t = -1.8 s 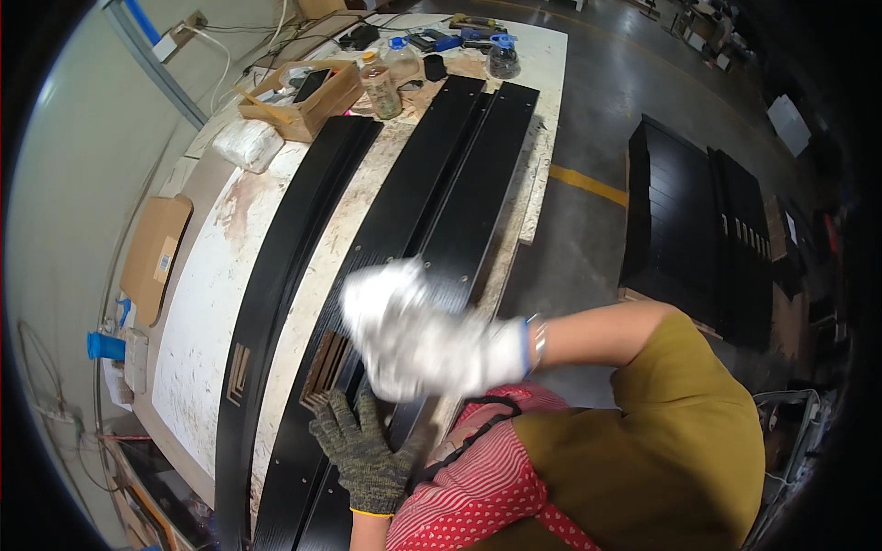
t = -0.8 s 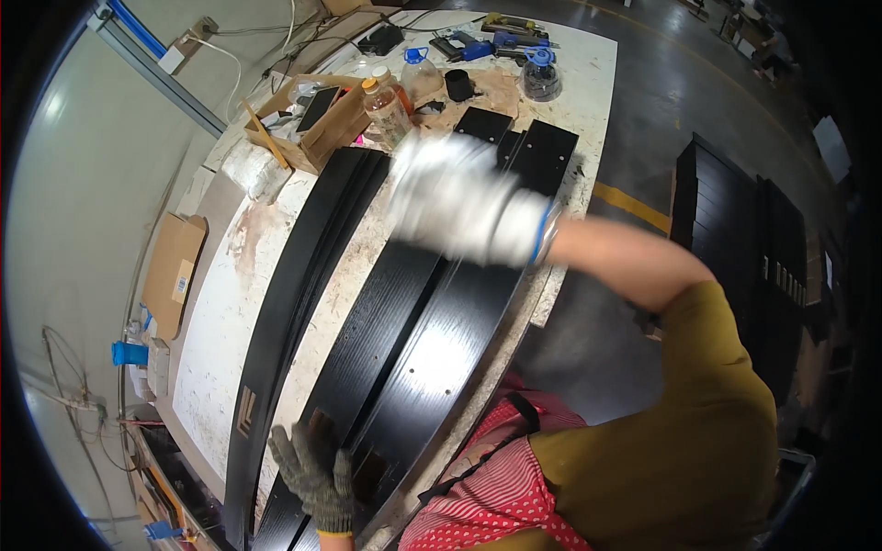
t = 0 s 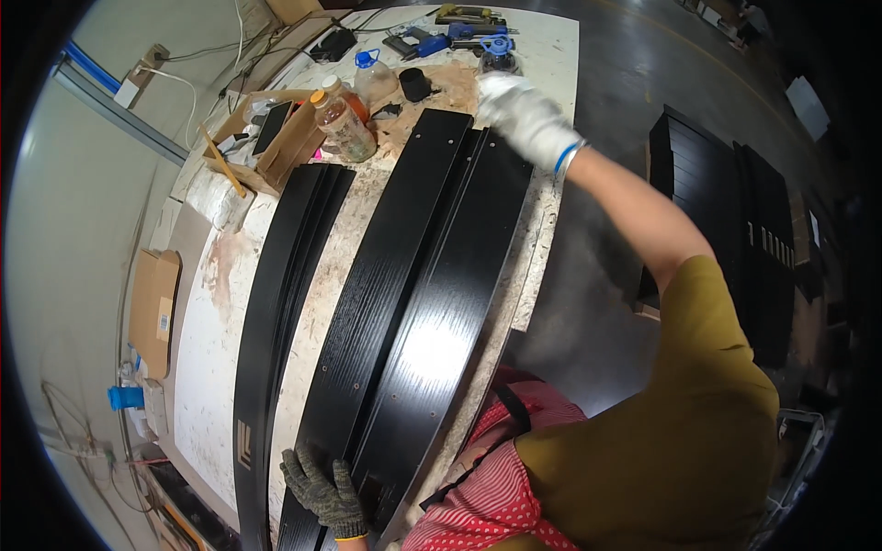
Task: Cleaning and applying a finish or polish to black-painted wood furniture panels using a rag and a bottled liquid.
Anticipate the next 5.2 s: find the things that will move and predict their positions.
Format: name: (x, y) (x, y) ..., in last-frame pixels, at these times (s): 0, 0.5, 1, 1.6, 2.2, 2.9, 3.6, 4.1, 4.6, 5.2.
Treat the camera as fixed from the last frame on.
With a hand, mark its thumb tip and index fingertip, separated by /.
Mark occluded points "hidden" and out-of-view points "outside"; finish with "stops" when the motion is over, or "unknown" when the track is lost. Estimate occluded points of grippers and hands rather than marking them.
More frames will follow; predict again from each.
white rag: (496, 94) (483, 158) (460, 203) (398, 308) (359, 401) (446, 300) (329, 331) (384, 328) (507, 118) (482, 156)
left hand: (336, 464)/(299, 450) (339, 462)/(298, 446) (338, 457)/(297, 443) (354, 444)/(312, 425) (274, 492)/(246, 476) (268, 434)/(251, 412) (287, 325)/(294, 297) (299, 308)/(296, 279) (313, 181)/(297, 179) (354, 129)/(332, 126)
right hand: (493, 110)/(496, 119) (470, 212)/(466, 202) (443, 257)/(450, 248) (439, 303)/(421, 295) (410, 420)/(386, 382) (336, 289)/(374, 248) (340, 185)/(326, 188) (391, 336)/(377, 339) (505, 114)/(493, 106) (521, 156)/(484, 142)

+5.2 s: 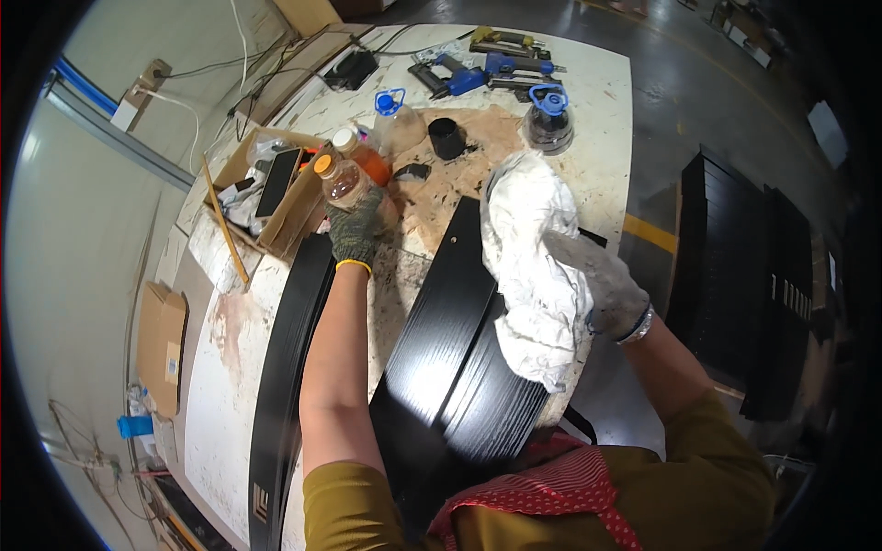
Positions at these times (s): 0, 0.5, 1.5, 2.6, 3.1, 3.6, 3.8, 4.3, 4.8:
white rag: (535, 269) (506, 312) (513, 317) (570, 253) (481, 251) (466, 268) (453, 325) (474, 182) (425, 262)
clear bottle with orange cap: (353, 190) (421, 267) (419, 292) (377, 200) stops
left hand: (379, 189)/(353, 179) (405, 296)/(395, 228) (407, 316)/(399, 252) (350, 269)/(299, 230) (404, 477)/(344, 445) stops
right hand: (584, 290)/(536, 239) (508, 283)/(485, 249) (523, 255)/(490, 256) (583, 223)/(547, 198) (461, 284)/(465, 263) (457, 309)/(450, 279) (442, 333)/(436, 288) (449, 221)/(457, 212) (414, 298)/(423, 278)

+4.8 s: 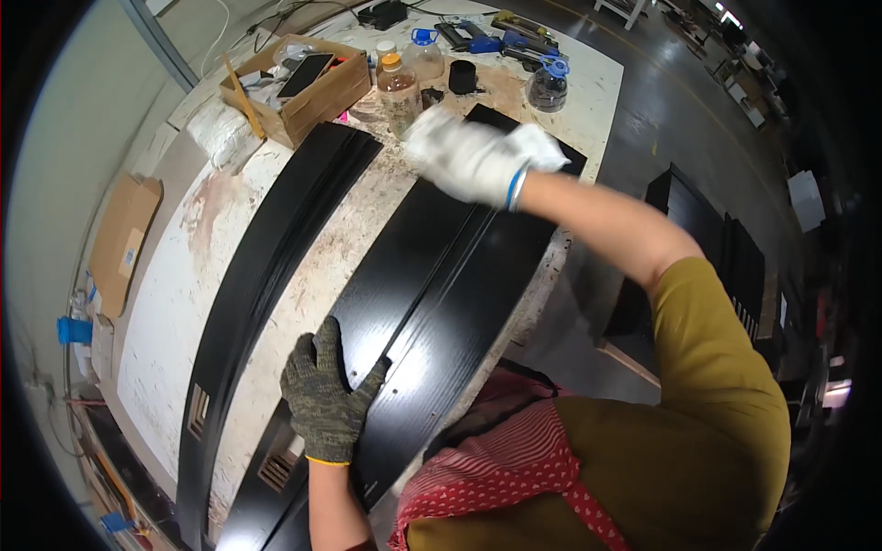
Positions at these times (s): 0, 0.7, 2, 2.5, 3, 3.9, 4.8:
white rag: (448, 141) (429, 214) (391, 255) (323, 391) (284, 393) (261, 487) outside
left hand: (382, 365)/(329, 315) (331, 431)/(268, 396) (299, 495)/(232, 463) (299, 486)/(238, 455) (299, 487)/(238, 459) (210, 545)/(199, 536) (215, 546)/(212, 537)
right hand: (432, 168)/(440, 158) (396, 263)/(385, 257) (380, 301)/(361, 283) (325, 419)/(315, 407) (299, 421)/(278, 397) (280, 496)/(266, 492) outside

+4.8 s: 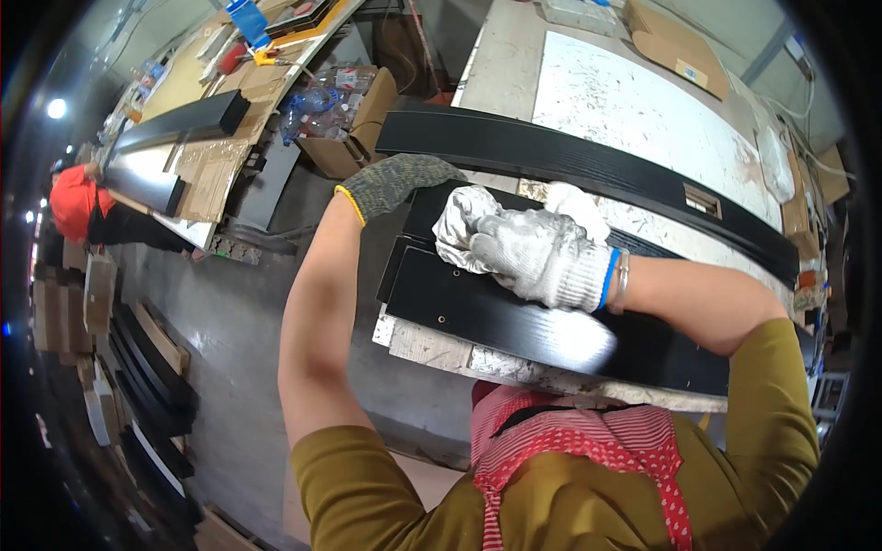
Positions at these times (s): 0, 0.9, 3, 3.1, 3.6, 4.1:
white rag: (475, 225) (603, 176) (692, 205) (671, 268) (721, 285) (788, 349)
left hand: (428, 182)/(457, 178) (653, 310)/(660, 244) (599, 242)/(615, 224) (563, 228)/(580, 215) (517, 200)/(535, 185) (704, 267)/(701, 249)
right hand: (492, 265)/(485, 257) (609, 228)/(606, 194) (671, 221)/(666, 192) (660, 273)/(656, 254) (707, 287)/(710, 275) (789, 354)/(782, 343)

